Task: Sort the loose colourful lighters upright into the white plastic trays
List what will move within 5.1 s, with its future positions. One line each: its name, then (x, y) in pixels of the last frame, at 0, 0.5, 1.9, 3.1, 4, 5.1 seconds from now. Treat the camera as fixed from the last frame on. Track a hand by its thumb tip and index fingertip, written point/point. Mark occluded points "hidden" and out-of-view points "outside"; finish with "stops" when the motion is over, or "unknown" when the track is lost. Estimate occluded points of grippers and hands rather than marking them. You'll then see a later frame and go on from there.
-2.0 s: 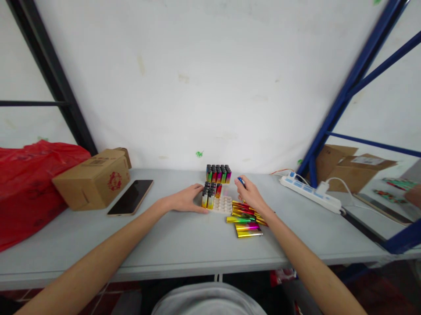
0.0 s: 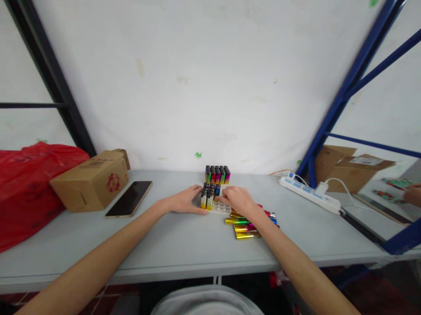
green and gold lighter: (237, 221) (237, 221) (242, 208) hidden (230, 189) (217, 194)
right hand: (216, 196)/(225, 201) (242, 212)/(240, 210) (242, 211)/(239, 209) unknown

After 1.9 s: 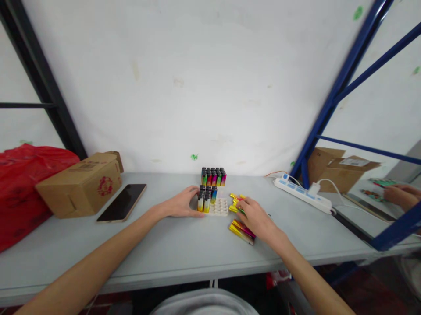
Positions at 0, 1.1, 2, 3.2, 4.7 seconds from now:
green and gold lighter: (238, 209) hidden (226, 190) (213, 196) (213, 196)
red and gold lighter: hidden hidden hidden (251, 200) (233, 183)

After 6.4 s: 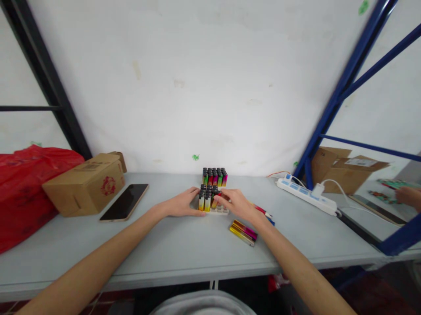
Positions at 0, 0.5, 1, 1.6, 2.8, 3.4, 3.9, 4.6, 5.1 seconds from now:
red and gold lighter: hidden hidden (253, 203) (254, 201) (245, 181) (235, 192) (232, 194) (225, 192) (220, 199)
right hand: (214, 198)/(221, 204) (231, 190)/(234, 196) (243, 206)/(247, 203) (242, 192)/(246, 196) (243, 186)/(246, 182) (230, 181)/(238, 197) (228, 182)/(235, 198) (221, 190)/(223, 194) (214, 199)/(217, 199)

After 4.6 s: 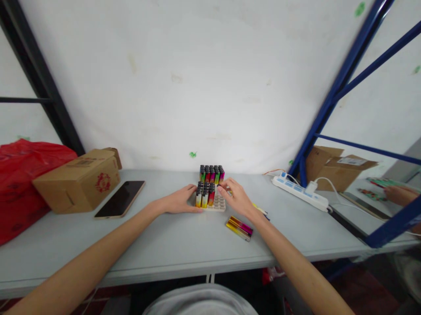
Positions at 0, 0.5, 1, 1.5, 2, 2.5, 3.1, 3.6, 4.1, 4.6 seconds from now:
red and gold lighter: (222, 189) (217, 196) (212, 199) (211, 200) (205, 203) stops
red and gold lighter: hidden hidden hidden (239, 196) (237, 195) (239, 181) (235, 183) (233, 188) (222, 193) (218, 193)
right hand: (218, 187)/(220, 191) (211, 196)/(214, 196) (208, 201)/(216, 204) (246, 192)/(248, 195) (238, 197)/(241, 197) (237, 180)/(239, 179) (228, 179)/(231, 188) (226, 187)/(233, 195) (219, 187)/(224, 196) (216, 192)/(219, 197)

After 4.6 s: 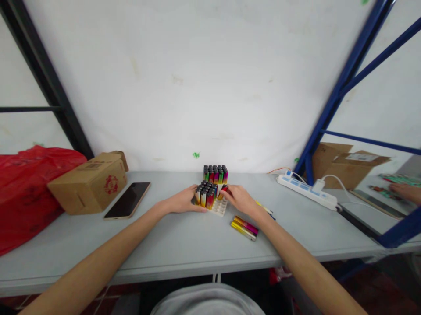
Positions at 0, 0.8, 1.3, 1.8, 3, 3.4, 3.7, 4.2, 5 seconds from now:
silver and gold lighter: (266, 209) (265, 207) (264, 205) (247, 162) (232, 182) (225, 194) (221, 195) stops
magenta and gold lighter: (246, 225) (246, 225) (246, 225) (246, 225) (246, 225) (246, 225) (246, 225) (246, 225) (245, 212)
silver and gold lighter: (243, 231) (243, 231) (243, 231) (243, 231) (243, 231) (243, 231) (243, 231) (243, 231) (241, 206)
right hand: (220, 191)/(223, 196) (219, 194)/(223, 194) (267, 208)/(269, 209) (253, 158)/(254, 163) (226, 180)/(232, 189) (220, 187)/(228, 195) (217, 195)/(220, 199) (221, 191)/(234, 201) (238, 209)/(233, 195)

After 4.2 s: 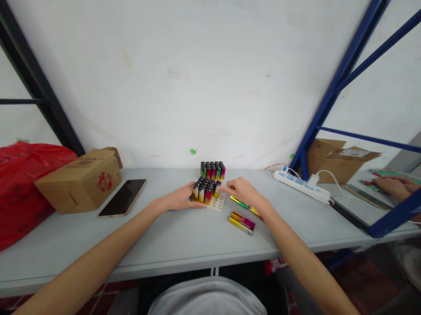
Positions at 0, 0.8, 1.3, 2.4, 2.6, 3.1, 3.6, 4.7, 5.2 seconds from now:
magenta and gold lighter: (243, 220) (242, 207) (241, 200) (251, 154) (238, 163) (230, 185) (228, 183) (217, 191) (217, 193)
silver and gold lighter: (241, 226) (239, 202) (234, 207) stops
green and gold lighter: (239, 202) (238, 195) (237, 192) stops
right hand: (218, 188)/(231, 196) (235, 205)/(230, 191) (251, 199)/(249, 196) (250, 149)/(251, 153) (234, 159)/(236, 165) (227, 173)/(233, 190) (227, 171)/(225, 188) (213, 193)/(221, 196) (227, 204)/(235, 203)

